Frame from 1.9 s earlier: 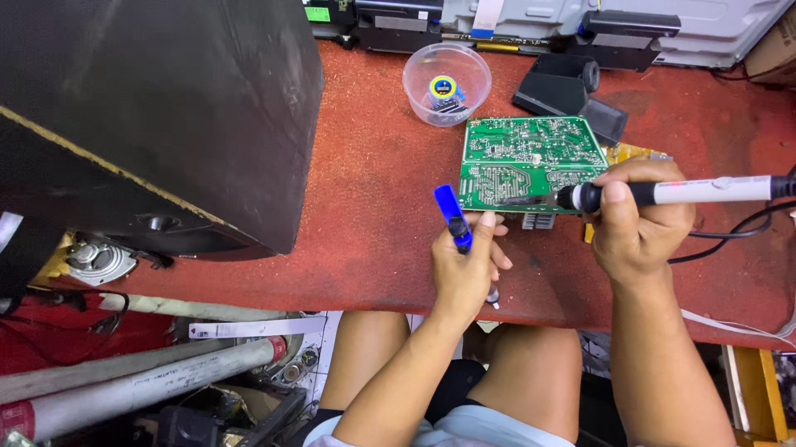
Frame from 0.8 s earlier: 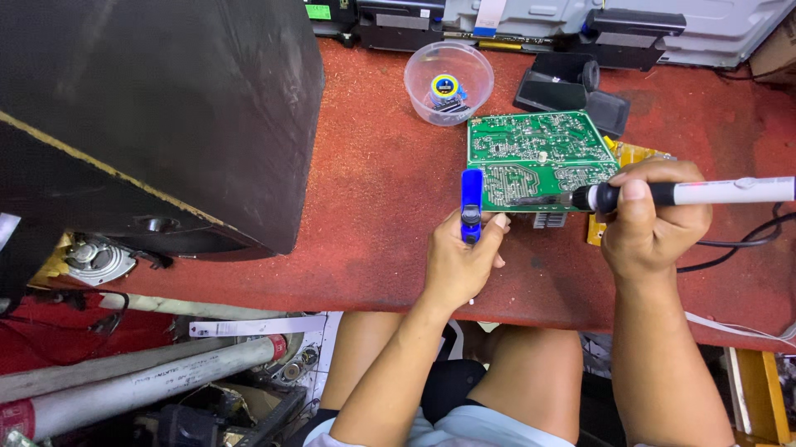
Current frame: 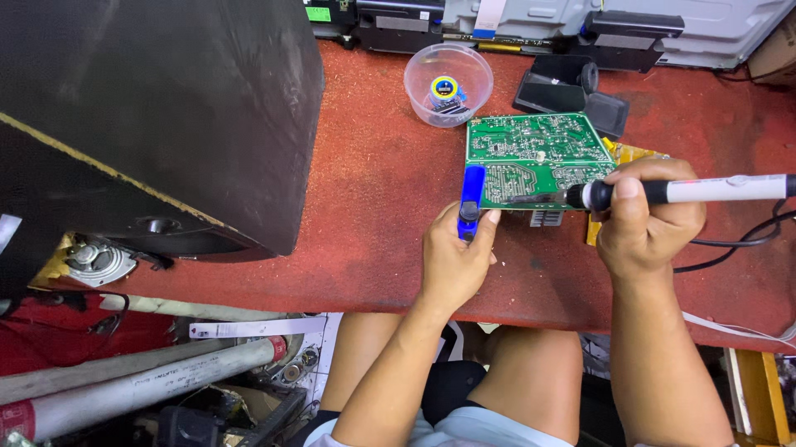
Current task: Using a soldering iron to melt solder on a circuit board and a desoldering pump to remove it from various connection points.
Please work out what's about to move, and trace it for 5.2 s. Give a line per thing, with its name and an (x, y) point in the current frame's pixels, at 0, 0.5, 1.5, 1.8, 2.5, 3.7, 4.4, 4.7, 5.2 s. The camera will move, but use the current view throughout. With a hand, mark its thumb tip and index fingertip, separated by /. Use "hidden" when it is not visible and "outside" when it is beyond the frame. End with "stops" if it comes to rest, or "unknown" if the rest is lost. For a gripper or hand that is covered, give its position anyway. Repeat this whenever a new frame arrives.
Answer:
green circuit board: (539, 161) (539, 161) (550, 183) (550, 183) (550, 183) (550, 183) (550, 183) (564, 205) (601, 170)
white and black soldering iron: (662, 191) (664, 191) (666, 208) (668, 210) (658, 239) (635, 258) (645, 263) (662, 258) (734, 221)
blue and silver desoldering pump: (468, 231) (470, 233) (439, 72) (445, 100) (434, 238) (445, 271) (451, 249) (475, 268) (488, 205)
left hand: (494, 212)/(490, 223) (497, 213)/(489, 232) (455, 90)/(451, 90) (439, 114)/(445, 115) (467, 218)/(464, 234) (471, 263)/(472, 270) (486, 269)/(462, 234) (483, 270)/(477, 259) (505, 194)/(495, 193)
right hand: (631, 179)/(619, 180) (633, 179)/(623, 180) (639, 193)/(629, 191) (642, 194)/(633, 193) (635, 223)/(626, 221) (616, 243)/(599, 251) (633, 246)/(614, 251) (651, 240)/(630, 242) (701, 203)/(699, 193)

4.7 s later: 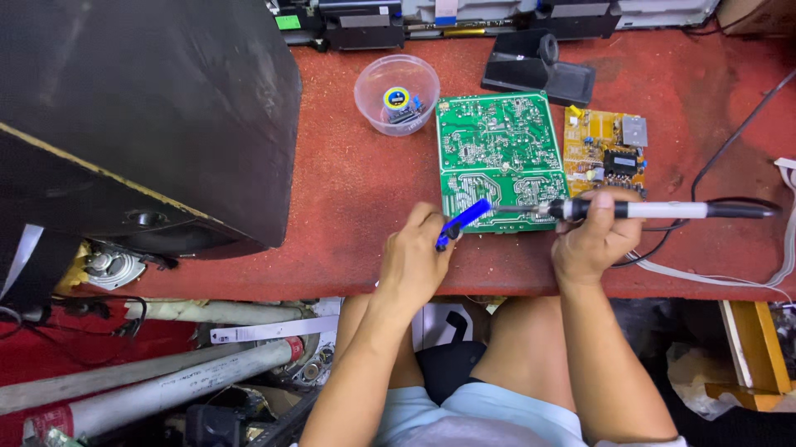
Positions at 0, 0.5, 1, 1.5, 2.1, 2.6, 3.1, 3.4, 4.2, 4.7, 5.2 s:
green circuit board: (501, 163) (514, 121) (516, 120) (514, 143) (508, 125) (506, 124) (511, 127) (511, 133) (505, 149) (494, 165) (496, 163)
white and black soldering iron: (622, 210) (662, 159) (656, 143) (653, 178) (637, 80) (639, 82) (654, 88) (662, 108) (657, 145) (629, 195) (607, 191)
blue and silver desoldering pump: (445, 238) (440, 174) (433, 170) (448, 217) (430, 188) (450, 195) (460, 196) (451, 209) (437, 221) (429, 235) (428, 253)
left hand: (453, 240)/(446, 230) (455, 162)/(444, 162) (463, 156)/(440, 154) (457, 204)/(458, 193) (473, 157)/(450, 171) (485, 166)/(457, 158) (494, 165)/(462, 149) (486, 172)/(459, 158) (479, 201)/(426, 177) (461, 236)/(450, 234) (451, 230)/(459, 233)
right hand: (608, 194)/(591, 199) (628, 145)/(632, 138) (628, 126)/(620, 133) (636, 162)/(621, 172) (595, 60)/(609, 57) (598, 60)/(608, 63) (618, 65)/(619, 74) (637, 87)/(629, 97) (632, 125)/(623, 133) (614, 177)/(591, 181) (587, 178)/(574, 185)

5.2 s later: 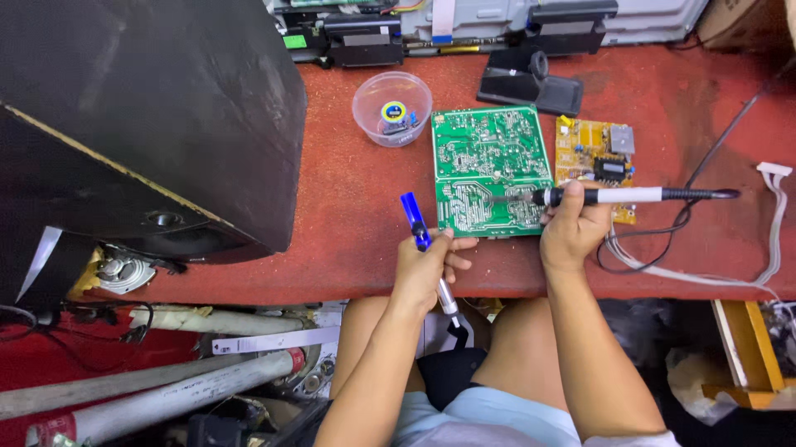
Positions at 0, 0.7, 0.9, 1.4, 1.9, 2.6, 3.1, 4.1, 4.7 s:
white and black soldering iron: (598, 196) (586, 208) (586, 208) (586, 210) (586, 212) (585, 217) stops
blue and silver desoldering pump: (429, 257) (390, 256) (371, 236) (385, 199) (387, 205) (421, 237) stops
left hand: (451, 235)/(458, 238) (349, 223)/(399, 216) (330, 214)/(372, 195) (353, 192)/(387, 177) (351, 199)/(389, 184) (442, 221)/(435, 211) stops
right hand: (579, 184)/(567, 191) (567, 196)/(553, 207) (567, 198)/(555, 207) (566, 198)/(553, 209) (568, 200)/(555, 211) (564, 203)/(558, 209) (566, 209)/(572, 217) stops

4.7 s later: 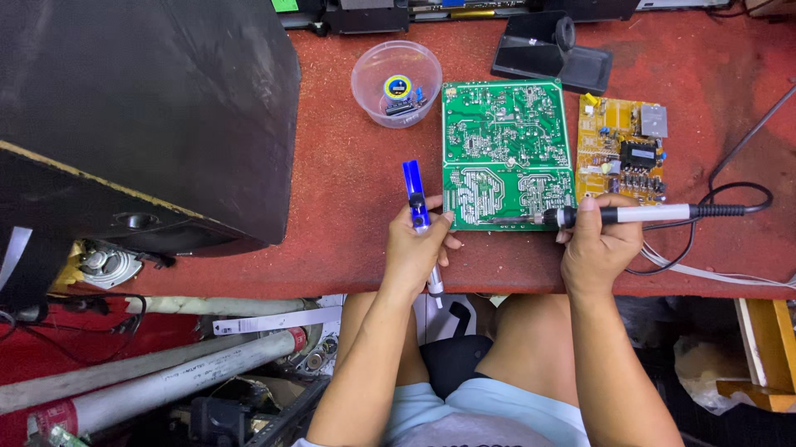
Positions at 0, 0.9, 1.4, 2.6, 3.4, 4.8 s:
white and black soldering iron: (613, 215) (613, 219) (609, 253) (580, 294) (591, 283) (610, 247)
blue and silver desoldering pump: (423, 232) (423, 233) (423, 233) (423, 233) (422, 233) (415, 171)
left hand: (450, 215)/(443, 201) (450, 216)/(443, 202) (450, 216)/(443, 202) (448, 216)/(441, 201) (448, 217)/(441, 201) (392, 160)/(418, 142)
right hand: (589, 198)/(593, 205) (592, 202)/(594, 208) (572, 237)/(581, 239) (549, 278)/(558, 271) (562, 268)/(571, 260) (575, 233)/(574, 228)

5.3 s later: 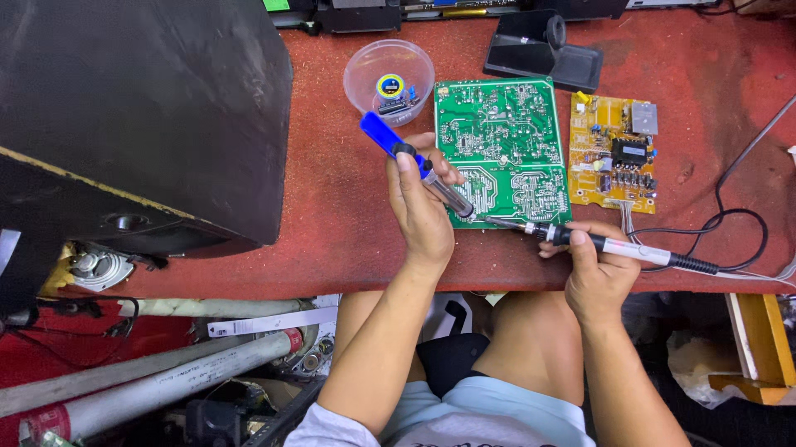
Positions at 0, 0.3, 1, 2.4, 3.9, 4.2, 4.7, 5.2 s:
blue and silver desoldering pump: (420, 169) (421, 167) (424, 171) (384, 198) (404, 203) (411, 199) (404, 194) (414, 190)
left hand: (400, 159)/(429, 140) (394, 161)/(433, 141) (446, 157)/(437, 141) (374, 173)/(375, 160) (392, 192)/(393, 143) (401, 188)/(416, 149) (390, 182)/(412, 148) (400, 178)/(423, 145)
right hand: (561, 229)/(563, 226) (564, 225)/(563, 223) (560, 229)/(560, 226) (558, 228)/(560, 224) (572, 241)/(575, 238) stops

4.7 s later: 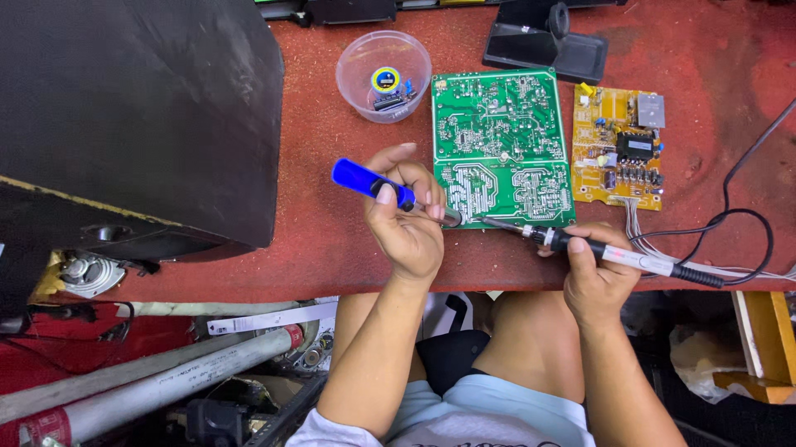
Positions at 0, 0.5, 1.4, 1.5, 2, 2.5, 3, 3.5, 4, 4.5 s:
green circuit board: (501, 149) (501, 149) (501, 149) (501, 149) (501, 149) (501, 149) (506, 145) (515, 117) stops
white and black soldering iron: (602, 250) (604, 251) (635, 255) (659, 257) (639, 256) (608, 255) (624, 235) (659, 186) (667, 179) (677, 166)
blue and silver desoldering pump: (400, 196) (411, 192) (462, 189) (490, 186) (466, 177) (395, 223) (422, 229) (447, 199) (448, 191) (450, 188)
left hand: (385, 184)/(408, 148) (396, 179)/(420, 145) (471, 186)/(483, 155) (506, 196)/(503, 150) (481, 182)/(477, 157) (412, 194)/(405, 185) (456, 225)/(443, 199) (491, 173)/(460, 160) (491, 166)/(480, 163) (489, 166)/(482, 164)
right hand: (572, 241)/(574, 238) (573, 241)/(577, 239) (617, 239)/(613, 238) (651, 242)/(644, 241) (620, 240)/(617, 238) (574, 241)/(576, 239) (604, 213)/(586, 217) (646, 169)/(627, 167) (652, 161)/(632, 160) (663, 145)/(638, 153)

